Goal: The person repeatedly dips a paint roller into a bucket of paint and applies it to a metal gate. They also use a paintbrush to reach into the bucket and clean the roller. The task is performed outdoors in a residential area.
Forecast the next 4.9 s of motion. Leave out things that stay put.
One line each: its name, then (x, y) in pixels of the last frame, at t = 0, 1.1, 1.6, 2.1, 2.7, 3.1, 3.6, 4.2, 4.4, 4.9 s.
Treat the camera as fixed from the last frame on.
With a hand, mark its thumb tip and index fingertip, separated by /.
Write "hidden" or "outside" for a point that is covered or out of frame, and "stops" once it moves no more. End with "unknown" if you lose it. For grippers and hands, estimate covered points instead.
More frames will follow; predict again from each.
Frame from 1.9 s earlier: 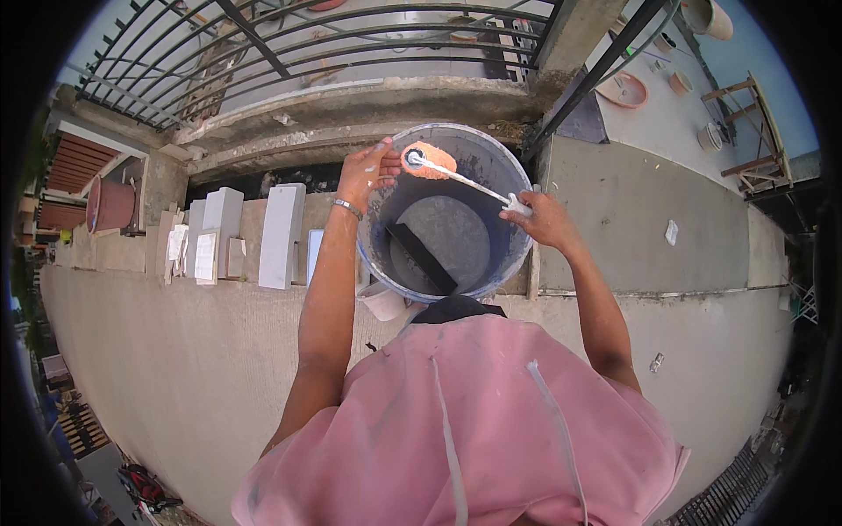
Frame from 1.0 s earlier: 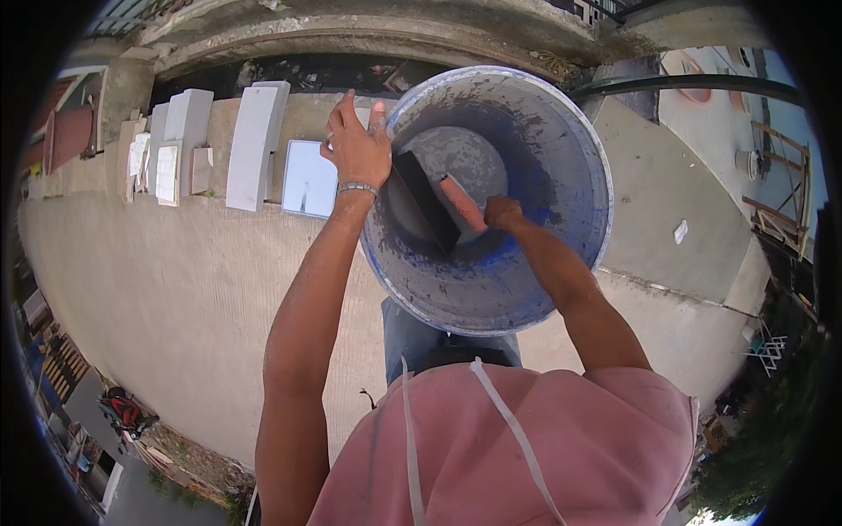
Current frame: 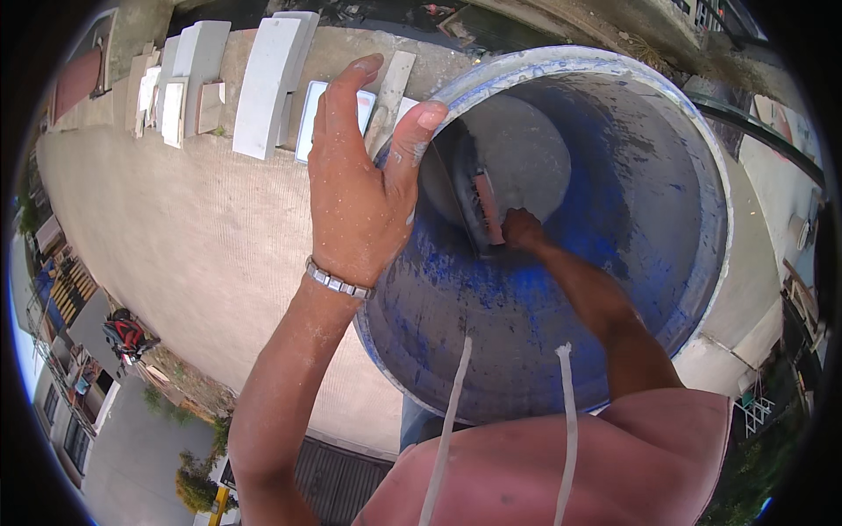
orange paint roller with white handle: (488, 208) (506, 225) (491, 236) (488, 227) (470, 228) (507, 187) (496, 168) (491, 185) (490, 188) (489, 196)
left hand: (454, 122)/(380, 65) (502, 138)/(400, 83) (497, 129)/(407, 90) (488, 130)/(402, 95) (498, 130)/(403, 88) (483, 130)/(403, 98) (467, 124)/(399, 107) (476, 139)/(401, 112) (488, 136)/(413, 96) (482, 137)/(401, 97)
right hand: (507, 232)/(512, 220) (516, 212)/(529, 209) (512, 228)/(525, 229) (510, 233)/(513, 224) (530, 226)/(541, 227) (520, 230)/(516, 236) (493, 209)/(487, 213) (497, 224)/(495, 227) (503, 199)/(502, 200) (497, 227)/(496, 231)

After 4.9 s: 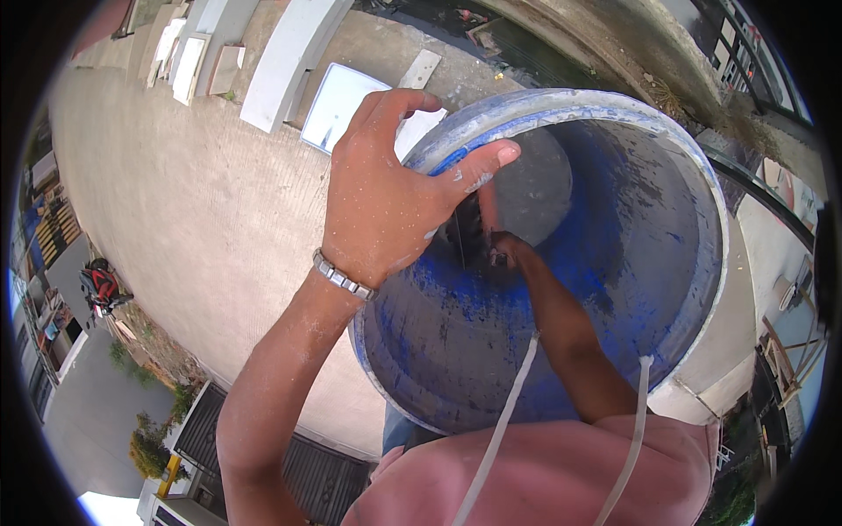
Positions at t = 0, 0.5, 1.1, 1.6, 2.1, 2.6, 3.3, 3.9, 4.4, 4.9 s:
orange paint roller with white handle: (488, 208) (487, 267) (494, 235) (499, 210) (476, 238) (491, 240) (629, 365) (650, 451) (636, 435) (609, 489)
left hand: (507, 162)/(429, 103) (503, 162)/(423, 112) (511, 161)/(425, 106) (513, 159)/(426, 101) (512, 163)/(422, 104) (514, 145)/(427, 90) (549, 277)/(539, 205) (652, 458)/(659, 450) (626, 418)/(668, 419) (571, 275)/(567, 278)
right hand: (492, 240)/(490, 244) (482, 255)/(479, 257) (490, 233)/(486, 238) (500, 223)/(497, 224) (489, 246)/(484, 251) (482, 224)/(477, 230) (565, 453)/(586, 444) (597, 469)/(615, 465) (632, 470)/(642, 442) (603, 502)/(623, 478)

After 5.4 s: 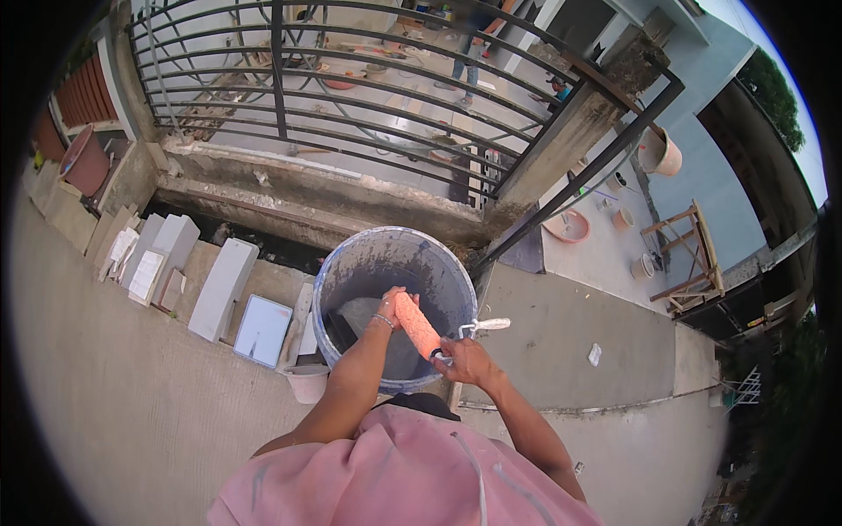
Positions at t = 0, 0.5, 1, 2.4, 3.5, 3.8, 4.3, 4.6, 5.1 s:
orange paint roller with white handle: (417, 326) (427, 314) (426, 319) (425, 263) (418, 241) (416, 245) (429, 247) (418, 251) (414, 268)
left hand: (404, 287)/(408, 294) (414, 263)/(420, 271) (427, 272)/(427, 274) (448, 244)/(441, 248) (428, 208)/(426, 215) (425, 221)/(420, 227) (430, 208)/(435, 214) (428, 223)/(424, 231) (423, 253)/(422, 259)
right hand: (437, 362)/(447, 354) (427, 312)/(415, 326) (414, 328)/(420, 333) (423, 297)/(439, 292) (404, 285)/(409, 282) (408, 286)/(423, 279) (418, 283)/(412, 285) (405, 277)/(404, 295) (403, 297)/(404, 295)

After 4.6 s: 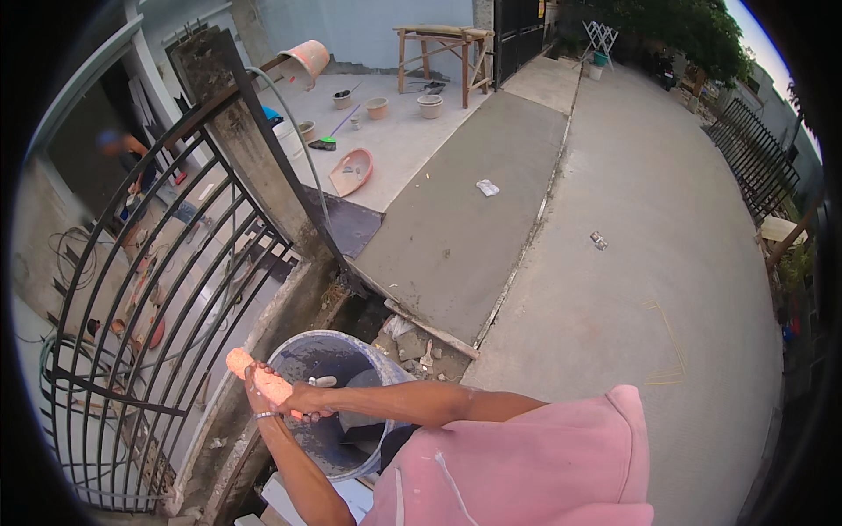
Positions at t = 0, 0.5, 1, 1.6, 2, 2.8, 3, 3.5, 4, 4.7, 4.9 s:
orange paint roller with white handle: (267, 383) (287, 385) (308, 387) (286, 341) (292, 379) (336, 378) (326, 376) (308, 370) (305, 374) (285, 365) (291, 361)
left hand: (251, 360)/(259, 364) (279, 371)/(285, 372) (288, 371)/(298, 361) (293, 332)/(292, 334) (297, 375)/(301, 368) (357, 389)/(343, 395) (349, 385)/(344, 385) (321, 374)/(326, 372) (330, 390)/(318, 389) (308, 393)/(309, 377) (328, 382)/(324, 380)
right hand: (279, 409)/(296, 414) (304, 409)/(309, 401) (254, 341)/(246, 349) (243, 308)/(252, 306) (253, 340)/(254, 349) (305, 353)/(317, 348) (294, 346)/(301, 349) (285, 351)/(289, 353) (284, 357)/(292, 354) (246, 322)/(251, 325) (250, 324)/(254, 327)

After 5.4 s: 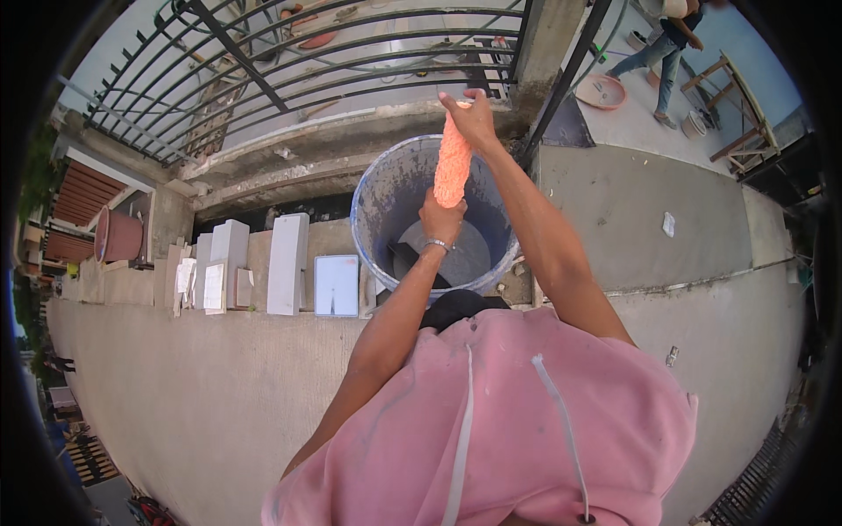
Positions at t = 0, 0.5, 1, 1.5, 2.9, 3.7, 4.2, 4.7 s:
orange paint roller with white handle: (454, 155) (416, 161) (421, 158) (435, 165) (476, 88) (575, 348) (587, 435) (614, 330)
left hand: (462, 199)/(449, 193) (406, 146)/(426, 152) (414, 138)/(450, 145) (408, 115)/(419, 119) (292, 252)/(303, 245) (324, 306)/(327, 308) (348, 263)/(342, 263) (366, 277)/(360, 279)
right hand: (447, 97)/(466, 97) (469, 203)/(478, 208) (470, 230)/(487, 239) (477, 249)/(489, 258) (515, 171)/(529, 165) (532, 459)/(532, 459) (572, 435)/(572, 438) (606, 361)/(602, 371)

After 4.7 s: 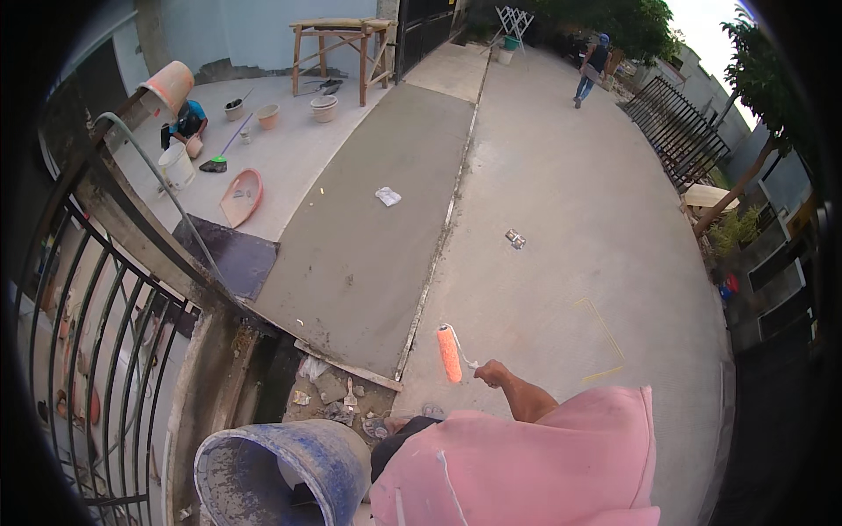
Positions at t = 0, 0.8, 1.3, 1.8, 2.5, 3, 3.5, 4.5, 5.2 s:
orange paint roller with white handle: (450, 355) (314, 315) (62, 230) (56, 248) (58, 371) (128, 425) (129, 360) (77, 87) (91, 113)
right hand: (477, 376)/(486, 382) (354, 336)/(367, 335) (119, 280)/(130, 279) (58, 265)/(68, 263) (83, 347)/(87, 342) (119, 399)/(123, 395) (125, 344)/(128, 342) unknown

